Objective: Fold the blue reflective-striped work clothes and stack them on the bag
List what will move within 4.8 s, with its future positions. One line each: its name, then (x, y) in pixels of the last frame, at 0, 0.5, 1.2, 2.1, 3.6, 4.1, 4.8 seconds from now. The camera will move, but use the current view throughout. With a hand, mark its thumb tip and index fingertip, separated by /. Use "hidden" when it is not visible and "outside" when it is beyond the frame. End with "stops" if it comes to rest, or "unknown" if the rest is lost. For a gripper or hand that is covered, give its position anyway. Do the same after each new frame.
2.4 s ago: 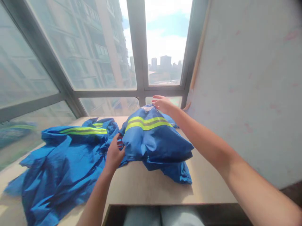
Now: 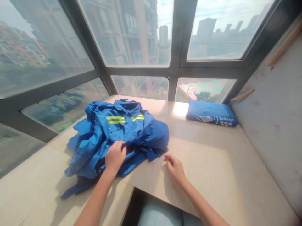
blue reflective-striped work jacket: (125, 133) (125, 134) (123, 137) (123, 136) (113, 132) stops
left hand: (125, 146)/(125, 144) (141, 142)/(141, 141) (129, 162)/(131, 152) (112, 130)/(111, 128) unknown
right hand: (168, 161)/(163, 157) (136, 160)/(137, 155) (131, 153)/(132, 154) (165, 116)/(165, 113) (163, 107)/(165, 104) (211, 147)/(205, 143) (207, 120)/(210, 115)

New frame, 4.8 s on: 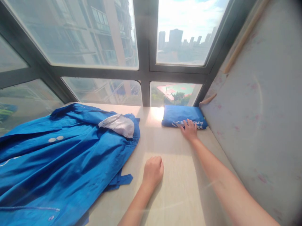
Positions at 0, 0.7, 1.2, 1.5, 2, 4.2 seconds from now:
blue striped work jacket with white logo: (184, 117) (190, 137) (196, 167) (195, 165) (199, 179) (172, 162)
right hand: (183, 127)/(185, 122) (190, 151)/(191, 147) (197, 169)/(199, 163) (193, 161)/(193, 162) (207, 163)/(207, 166) (197, 114)/(197, 117)

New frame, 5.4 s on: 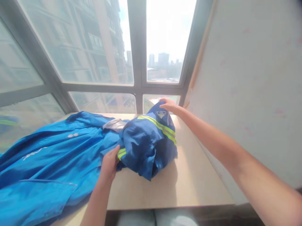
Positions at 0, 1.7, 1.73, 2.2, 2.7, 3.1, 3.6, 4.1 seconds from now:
blue striped work jacket with white logo: (149, 141) hidden hidden hidden hidden (75, 153) (79, 148) (82, 141)
right hand: (162, 107)/(159, 102) (159, 141)/(156, 139) (159, 144)/(156, 141) (157, 157)/(154, 157) (158, 157)/(155, 157) (157, 158)/(155, 158) (148, 154)/(145, 153) (92, 146)/(96, 144)

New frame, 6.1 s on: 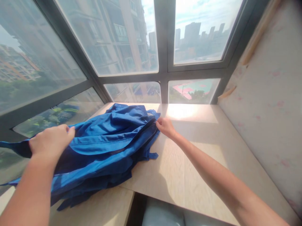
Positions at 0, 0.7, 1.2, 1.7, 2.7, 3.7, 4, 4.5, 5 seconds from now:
blue striped work jacket with white logo: (104, 144) (98, 149) (97, 149) (114, 140) (117, 135) (114, 136) stops
left hand: (83, 125)/(80, 129) (154, 133)/(154, 130) (151, 131)/(149, 130) (102, 102)/(99, 97) (155, 134)/(152, 130) (177, 155)/(180, 154) stops
right hand: (157, 123)/(157, 126) (154, 131)/(154, 132) (139, 168)/(141, 168) (169, 148)/(165, 140) (214, 157)/(208, 151) (200, 159)/(193, 153) stops

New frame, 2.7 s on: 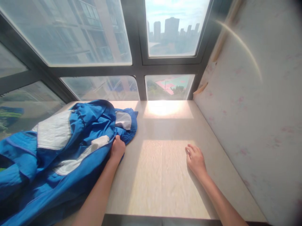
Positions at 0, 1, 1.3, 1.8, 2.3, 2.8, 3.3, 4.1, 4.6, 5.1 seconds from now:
blue striped work jacket with white logo: (68, 151) (63, 153) (63, 153) (63, 153) (63, 153) (63, 153) (51, 172) (35, 186) (54, 184) (115, 150)
left hand: (129, 139)/(126, 135) (154, 159)/(157, 158) (154, 159)/(157, 158) (154, 159)/(157, 158) (154, 159)/(157, 158) (136, 162)/(136, 156) (36, 202)/(11, 191) (106, 147)/(109, 145) (150, 165)/(154, 158) (104, 180)/(104, 162)
right hand: (190, 154)/(185, 149) (177, 159)/(170, 154) (177, 159)/(170, 155) (177, 159)/(170, 155) (177, 159)/(170, 155) (177, 160)/(171, 156) (177, 161)/(172, 157) (143, 174)/(143, 150) (93, 192)/(88, 174) unknown

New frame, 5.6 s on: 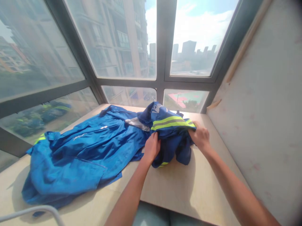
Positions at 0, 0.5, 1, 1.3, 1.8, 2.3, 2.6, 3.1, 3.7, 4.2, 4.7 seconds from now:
blue striped work jacket with white logo: (171, 131) (191, 137) (187, 141) (184, 143) (185, 144) (187, 141) (190, 123) (193, 118) (183, 142) (182, 139) (184, 129)
left hand: (159, 140)/(159, 133) (176, 153)/(171, 142) (161, 158)/(161, 146) (150, 155)/(156, 146) (142, 158)/(149, 149) (175, 154)/(175, 140) (181, 122)/(182, 117) (189, 88)/(181, 79) (159, 131)/(157, 126) (155, 123)/(150, 120) (154, 113)/(155, 112)
right hand: (188, 127)/(189, 124) (208, 153)/(210, 140) (221, 164)/(215, 156) (217, 163)/(207, 155) (209, 165)/(205, 153) (190, 150)/(192, 152) (194, 105)/(197, 105) (209, 64)/(213, 60) (213, 150)/(214, 145) (207, 181)/(205, 178) (230, 153)/(226, 153)

